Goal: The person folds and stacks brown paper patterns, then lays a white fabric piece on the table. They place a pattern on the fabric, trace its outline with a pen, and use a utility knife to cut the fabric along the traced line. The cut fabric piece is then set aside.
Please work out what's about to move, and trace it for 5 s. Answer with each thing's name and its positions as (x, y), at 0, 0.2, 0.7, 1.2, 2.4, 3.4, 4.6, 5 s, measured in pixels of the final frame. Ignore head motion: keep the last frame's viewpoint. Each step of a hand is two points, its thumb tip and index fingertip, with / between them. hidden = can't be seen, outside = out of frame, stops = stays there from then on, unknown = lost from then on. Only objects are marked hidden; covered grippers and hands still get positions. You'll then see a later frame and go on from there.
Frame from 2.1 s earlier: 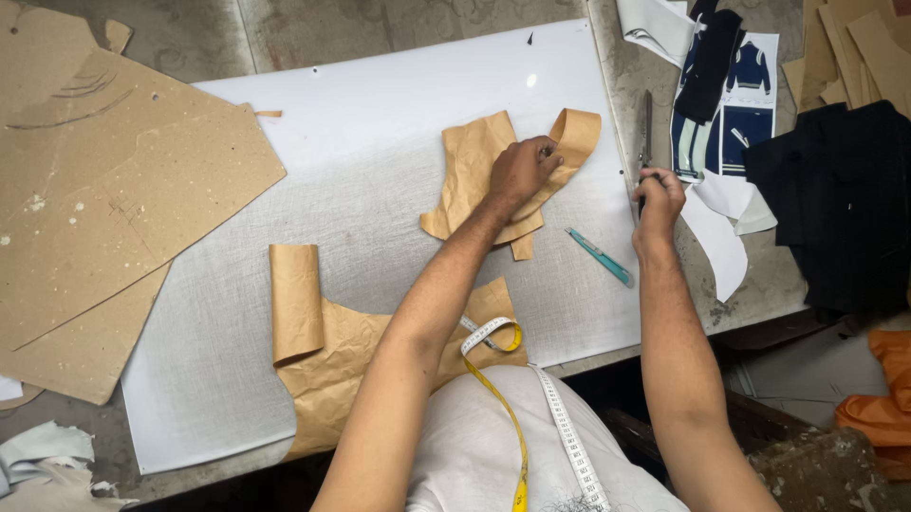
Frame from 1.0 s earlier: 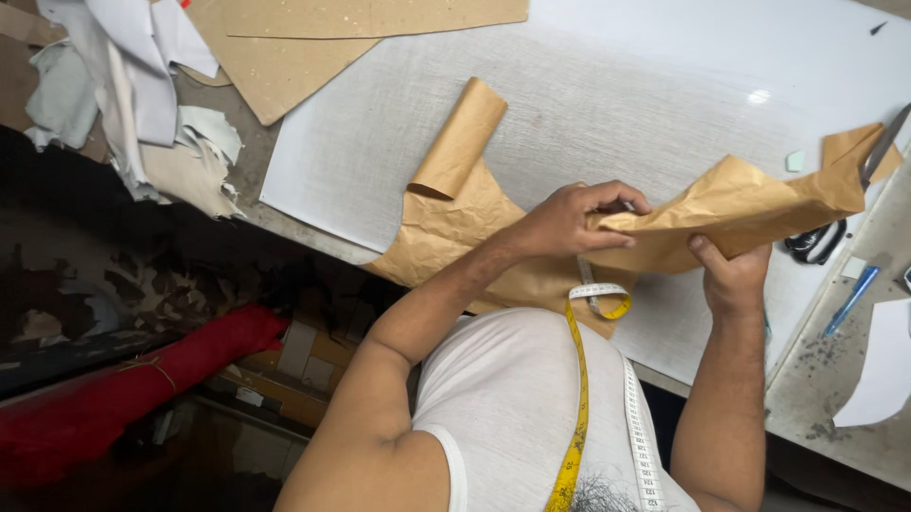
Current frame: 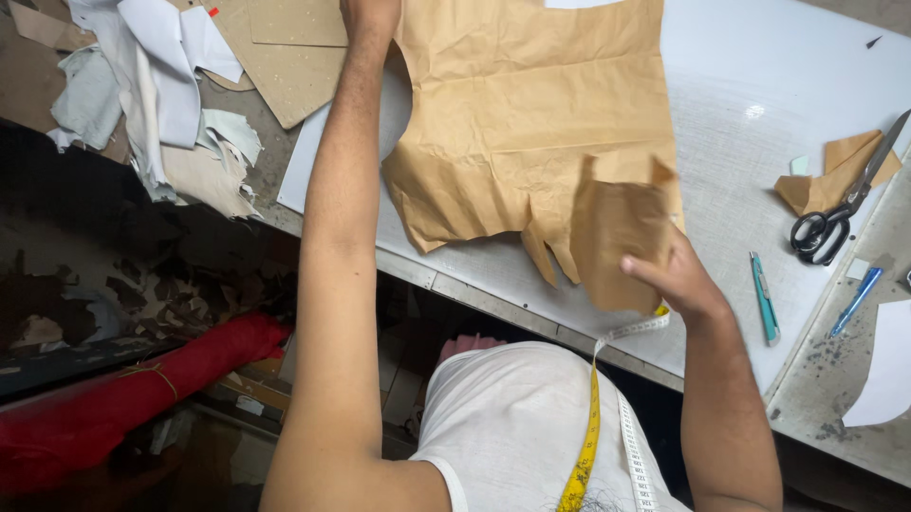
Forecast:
large brown paper pattern: (512, 121) (523, 122) (543, 137) (535, 150) (535, 150) (535, 150) (590, 195) (641, 130)
smaller brown paper pattern: (623, 235) (647, 201) (732, 166) (691, 137) (566, 227) (471, 247) hidden hidden
left hand: outside (419, 56)/(375, 7) (552, 228)/(550, 189) (562, 262)/(562, 198) (524, 240)/(526, 232) (447, 253)/(455, 248) (443, 214)/(448, 204) (498, 90)/(486, 52)
right hand: (621, 265)/(624, 209) (655, 205)/(693, 175) (728, 191)/(750, 175) (629, 189)/(713, 132) (558, 272)/(552, 244) (521, 312)/(519, 255) (729, 227)/(719, 234) (665, 221)/(698, 183)

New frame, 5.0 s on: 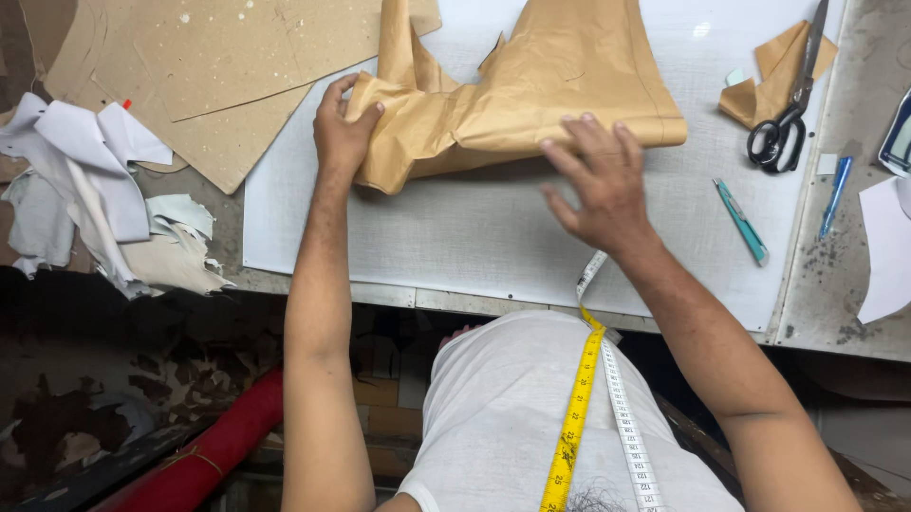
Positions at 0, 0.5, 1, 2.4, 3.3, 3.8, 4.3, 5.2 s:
large brown paper pattern: (527, 100) (523, 94) (490, 33) outside outside outside outside (587, 69)
folded bundle of brown paper patterns: hidden hidden outside hidden outside (757, 92) (519, 154) (532, 189)
left hand: (379, 110)/(356, 81) (480, 200)/(444, 124) (463, 166)/(469, 130) (771, 275)/(819, 264) outside (717, 111)/(691, 81) (511, 183)/(508, 161) (530, 224)/(542, 188)
right hand: (561, 179)/(566, 135) (568, 138)/(562, 114) (521, 151)/(522, 94) outside outside unknown

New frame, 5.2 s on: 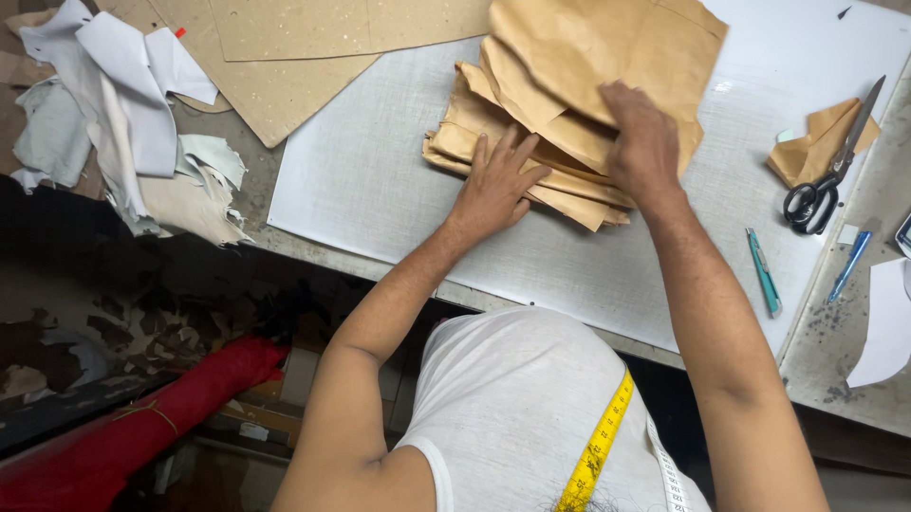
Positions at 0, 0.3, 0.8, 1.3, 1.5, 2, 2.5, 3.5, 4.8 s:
large brown paper pattern: (605, 64) (572, 64) (531, 79) (540, 146) (536, 164) (529, 173) (534, 170) (533, 159) (530, 150)
folded bundle of brown paper patterns: (534, 164) (466, 129) (531, 188) (526, 240) (523, 257) (523, 255) (525, 257) (516, 254) (527, 176)
left hand: (522, 203)/(541, 170) (540, 183)/(549, 129) (521, 204)/(538, 176) (492, 251)/(498, 201) (492, 262)/(508, 212) (495, 264)/(510, 212) (493, 266)/(508, 212) (507, 246)/(505, 186) (522, 155)/(498, 141)
right hand: (632, 121)/(606, 86) (604, 144)/(576, 112) (559, 177)/(543, 138) (549, 260)/(548, 208) (626, 133)/(659, 91) (578, 152)/(574, 122) (595, 111)/(591, 111) (535, 269)/(519, 210) (553, 187)/(547, 161)

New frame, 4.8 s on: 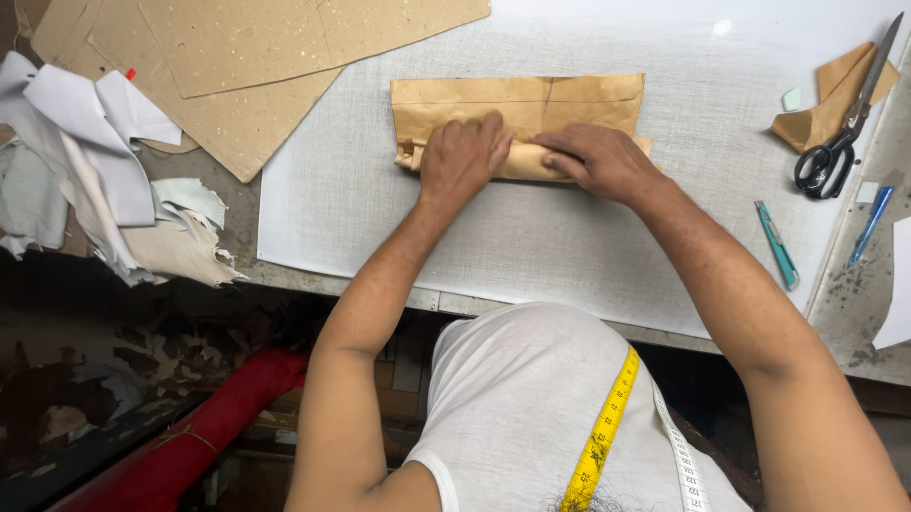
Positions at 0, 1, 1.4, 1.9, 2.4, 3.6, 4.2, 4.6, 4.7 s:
large brown paper pattern: (520, 135) (503, 121) (522, 113) (804, 330) outside outside outside outside outside
left hand: (512, 141)/(485, 130) (502, 113)/(458, 86) (576, 156)/(555, 131) outside outside outside outside outside outside
right hand: (547, 172)/(539, 145) (527, 166)/(555, 125) (580, 240)/(626, 191) (852, 436)/(865, 411) outside outside outside outside outside

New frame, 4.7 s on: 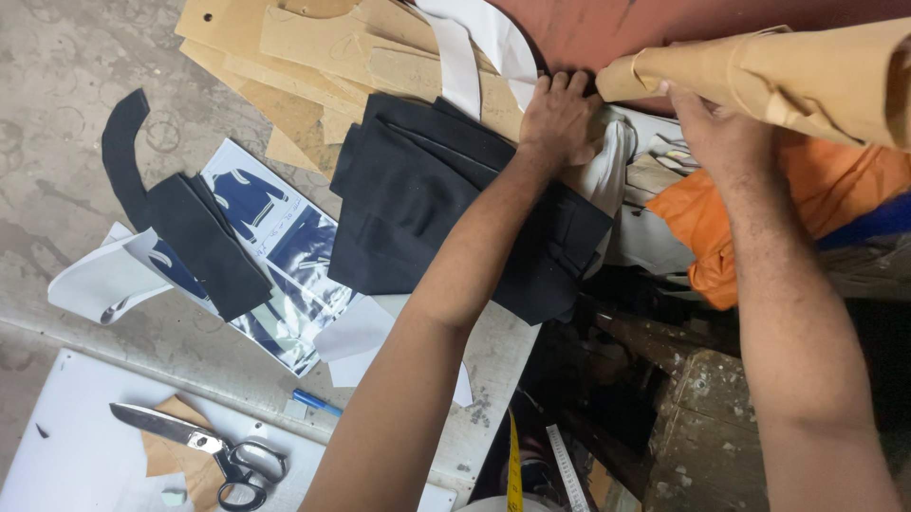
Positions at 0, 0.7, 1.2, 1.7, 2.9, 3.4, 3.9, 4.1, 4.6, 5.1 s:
large brown paper pattern: (762, 82) (760, 75) (722, 85) (704, 92) (671, 19) outside outside hidden hidden hidden
teal utility knife: (385, 470) (385, 470) (385, 470) (385, 470) (385, 470) (385, 470) (385, 470) (385, 470) (385, 470) (384, 364)
narrow white fabric strip: (477, 43) (477, 43) (477, 43) (477, 43) (472, 69) (467, 12) (482, 436) outside outside outside
left hand: (598, 144)/(591, 102) (609, 94)/(599, 73) (583, 94)/(587, 81) (575, 104)/(581, 79) (486, 98)/(456, 40) (487, 36)/(432, 7) (418, 312)/(426, 293) outside outside outside
right hand: (673, 92)/(689, 68) (655, 89)/(679, 55) (621, 101)/(653, 75) (612, 123)/(640, 107) (653, 75)/(672, 72) (622, 220)/(648, 190) (589, 393)/(595, 370) (483, 430)/(474, 416) outside (405, 382)/(388, 374)

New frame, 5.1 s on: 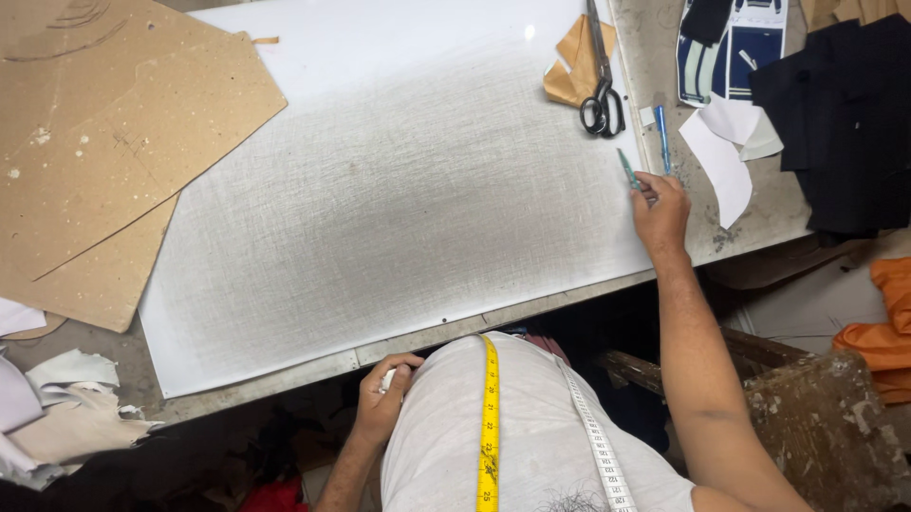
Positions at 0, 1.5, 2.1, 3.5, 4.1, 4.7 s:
teal utility knife: (629, 171) hidden hidden (654, 144) stops
large white fabric piece: (60, 415) (60, 415) outside (383, 161) (301, 145) (383, 171)
left hand: (408, 364)/(422, 358) (225, 495)/(204, 510) (62, 368)/(19, 378) (223, 202)/(244, 188) (125, 278)/(135, 248) (235, 309)/(205, 321)
right hand: (634, 193)/(637, 174) (504, 257)/(497, 252) (529, 243)/(525, 235) (501, 146)/(502, 144) (583, 73)/(588, 46) (597, 199)/(610, 172)

